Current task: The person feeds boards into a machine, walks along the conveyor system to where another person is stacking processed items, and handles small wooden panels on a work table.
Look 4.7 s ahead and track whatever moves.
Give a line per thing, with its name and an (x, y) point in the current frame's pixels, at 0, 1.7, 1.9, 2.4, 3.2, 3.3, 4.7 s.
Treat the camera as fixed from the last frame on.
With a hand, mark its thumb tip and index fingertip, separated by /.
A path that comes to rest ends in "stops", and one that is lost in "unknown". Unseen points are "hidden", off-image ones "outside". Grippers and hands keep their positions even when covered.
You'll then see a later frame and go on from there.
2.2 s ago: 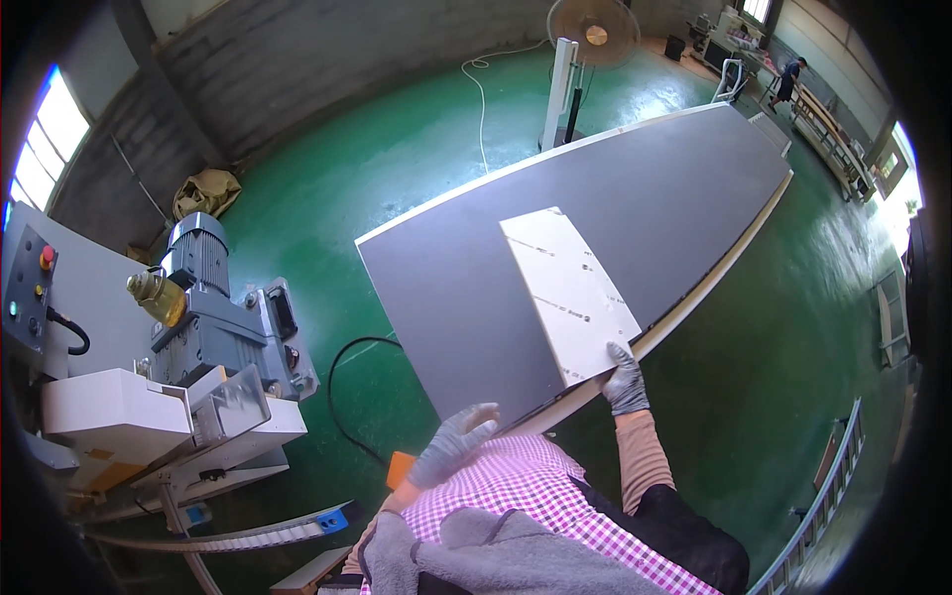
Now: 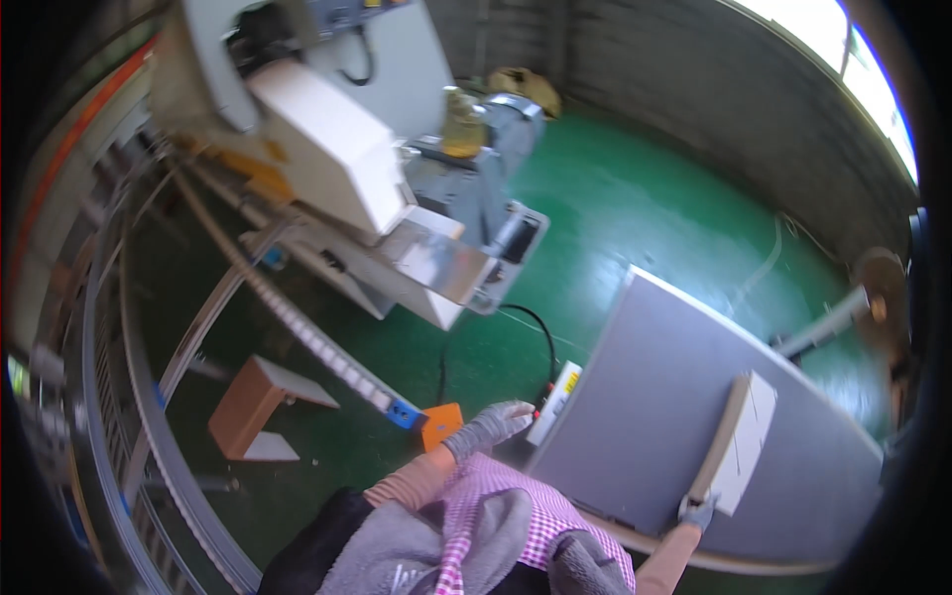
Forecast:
small white wooden panel: (744, 442) (770, 459) stops
small white wooden panel: hidden (416, 239) (455, 284) (641, 408) (707, 430) (706, 431) (742, 448)
left hand: (534, 419)/(537, 410) (437, 269)/(433, 267) (465, 320)/(467, 321) (600, 457)/(592, 452) (550, 440)/(552, 431) (548, 441)/(550, 432) (441, 360)/(444, 351)
right hand: (709, 503)/(715, 496) (614, 470)/(603, 462) (589, 443)/(576, 435) (619, 475)/(617, 459) (650, 443)/(675, 425) (652, 440)/(676, 423) (635, 440)/(652, 427)

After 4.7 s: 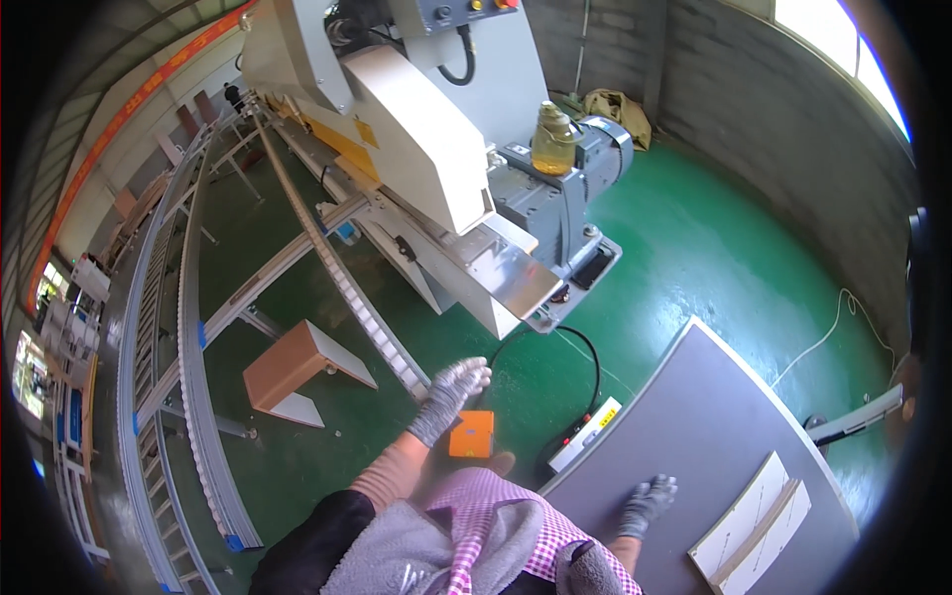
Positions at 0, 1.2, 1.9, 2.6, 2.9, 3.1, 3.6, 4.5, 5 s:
small white wooden panel: hidden (434, 233) (519, 296) (720, 521) (740, 517) (751, 571) (746, 516) stops
left hand: (476, 372)/(482, 364) (444, 258)/(451, 270) (537, 344)/(545, 342) (581, 499)/(585, 494) (555, 471)/(557, 470) (570, 480)/(570, 481) (520, 404)/(529, 400) (403, 327)/(421, 319) (387, 301)/(406, 298)
right hand: (644, 488)/(664, 478) (600, 488)/(614, 468) (589, 453)/(589, 443) (680, 561)/(682, 553) (711, 552)/(710, 547) (715, 561)/(717, 559) (665, 544)/(670, 538) (591, 497)/(593, 490) (590, 497)/(591, 489)

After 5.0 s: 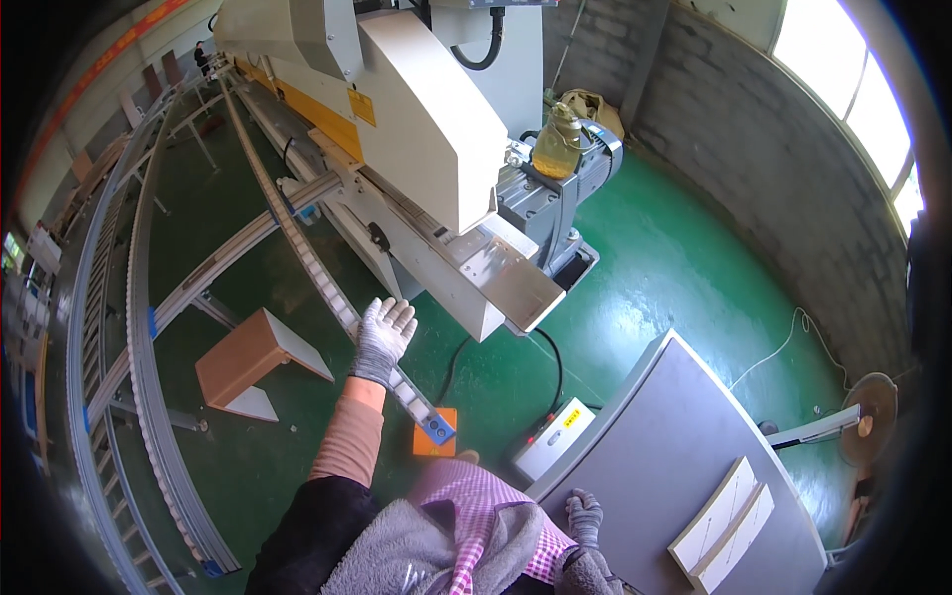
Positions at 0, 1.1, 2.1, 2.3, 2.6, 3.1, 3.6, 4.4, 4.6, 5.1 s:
small white wooden panel: hidden (399, 205) (611, 420) (658, 466) (708, 529) (726, 535) (724, 512) stops
left hand: (374, 300)/(393, 298) (421, 238)/(432, 254) (569, 490)/(576, 477) (599, 521)/(591, 507) (594, 513)/(589, 510) (581, 501)/(579, 499) (533, 424)/(538, 420) (413, 336)/(426, 330) (408, 335)/(424, 328) (393, 322)/(412, 315)
right hand: (575, 500)/(574, 492) (571, 502)/(573, 494) (604, 497)/(600, 477) (627, 527)/(620, 509) (673, 564)/(675, 558) (690, 569)/(694, 571) (658, 565)/(656, 560) (599, 492)/(600, 484) (587, 498)/(591, 490) (584, 500)/(587, 492)

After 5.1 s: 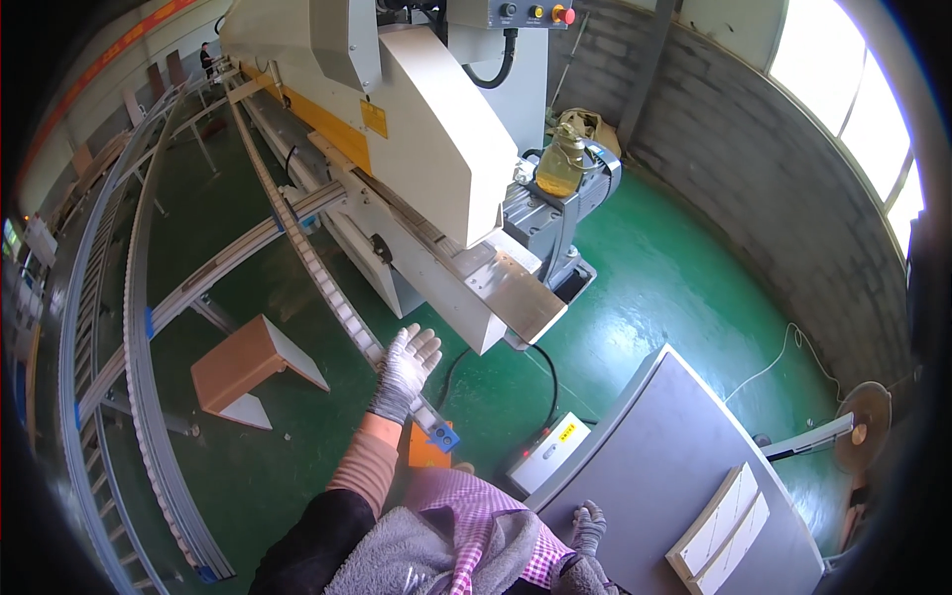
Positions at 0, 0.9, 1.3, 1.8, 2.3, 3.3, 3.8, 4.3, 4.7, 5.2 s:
small white wooden panel: hidden (377, 194) (411, 221) (463, 251) (572, 373) (724, 543) (726, 523) stops
left hand: (400, 331)/(419, 326) (396, 278)/(406, 280) (430, 261)/(432, 278) (474, 278)/(481, 289) (567, 416)/(572, 413) (573, 494)/(568, 489) (559, 459)/(556, 456) (454, 368)/(461, 359) (435, 364)/(437, 351) (436, 376)/(438, 368)
right hand: (582, 510)/(585, 502) (588, 510)/(592, 502) (590, 513)/(593, 506) (585, 514)/(588, 508) (607, 485)/(595, 470) (691, 566)/(693, 564) (676, 567)/(669, 564) (671, 532)/(669, 526) (661, 501)/(675, 500) (689, 495)/(694, 504)

